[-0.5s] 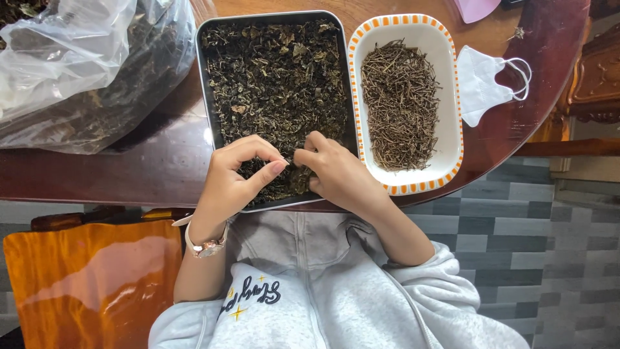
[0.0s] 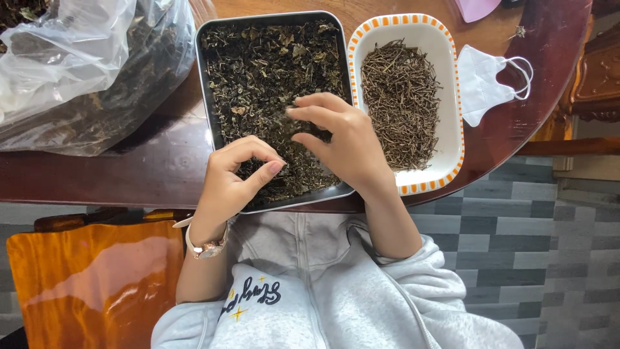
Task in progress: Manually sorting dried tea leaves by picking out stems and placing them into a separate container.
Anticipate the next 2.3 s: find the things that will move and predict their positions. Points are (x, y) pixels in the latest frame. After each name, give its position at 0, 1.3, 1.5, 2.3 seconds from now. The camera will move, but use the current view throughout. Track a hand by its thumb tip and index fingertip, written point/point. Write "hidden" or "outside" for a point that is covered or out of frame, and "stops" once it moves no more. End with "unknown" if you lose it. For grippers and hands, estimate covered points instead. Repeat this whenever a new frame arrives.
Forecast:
thin dried tea stem: (285, 163) (279, 172) (269, 171) hidden
left hand: (282, 160)/(281, 168) (274, 172)/(273, 175) (270, 169)/(265, 175) (257, 165)/(257, 164)
right hand: (297, 135)/(292, 118) (309, 154)/(307, 155) (292, 171)/(292, 173) (299, 154)/(299, 157)

